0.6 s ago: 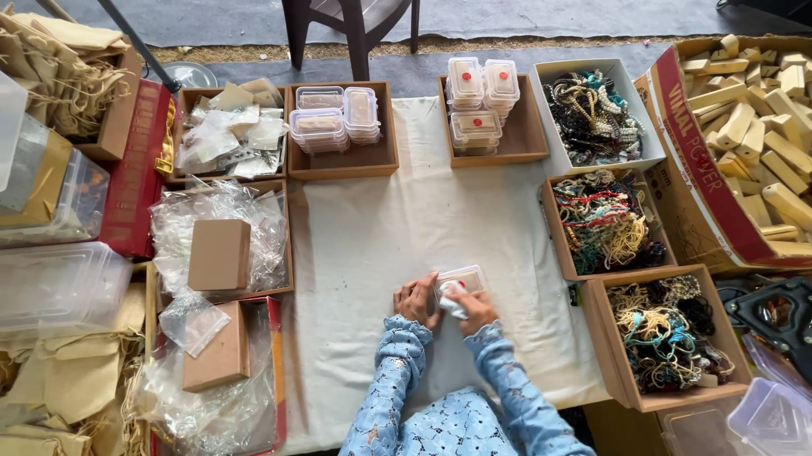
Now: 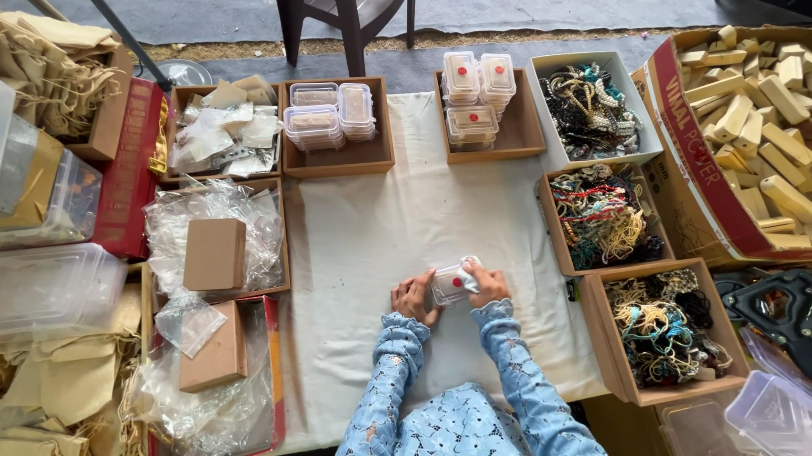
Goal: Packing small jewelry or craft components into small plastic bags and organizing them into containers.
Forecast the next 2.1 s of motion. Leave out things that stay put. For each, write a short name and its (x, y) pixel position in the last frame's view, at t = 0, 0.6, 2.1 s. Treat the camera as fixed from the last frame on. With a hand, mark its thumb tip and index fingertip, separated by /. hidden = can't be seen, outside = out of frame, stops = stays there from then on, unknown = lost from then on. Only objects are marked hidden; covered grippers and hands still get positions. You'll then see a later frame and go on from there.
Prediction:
small white wiping cloth: (469, 274) (475, 292) (462, 275)
right hand: (474, 288)/(466, 262) (479, 304)/(472, 284) (463, 285)/(457, 265)

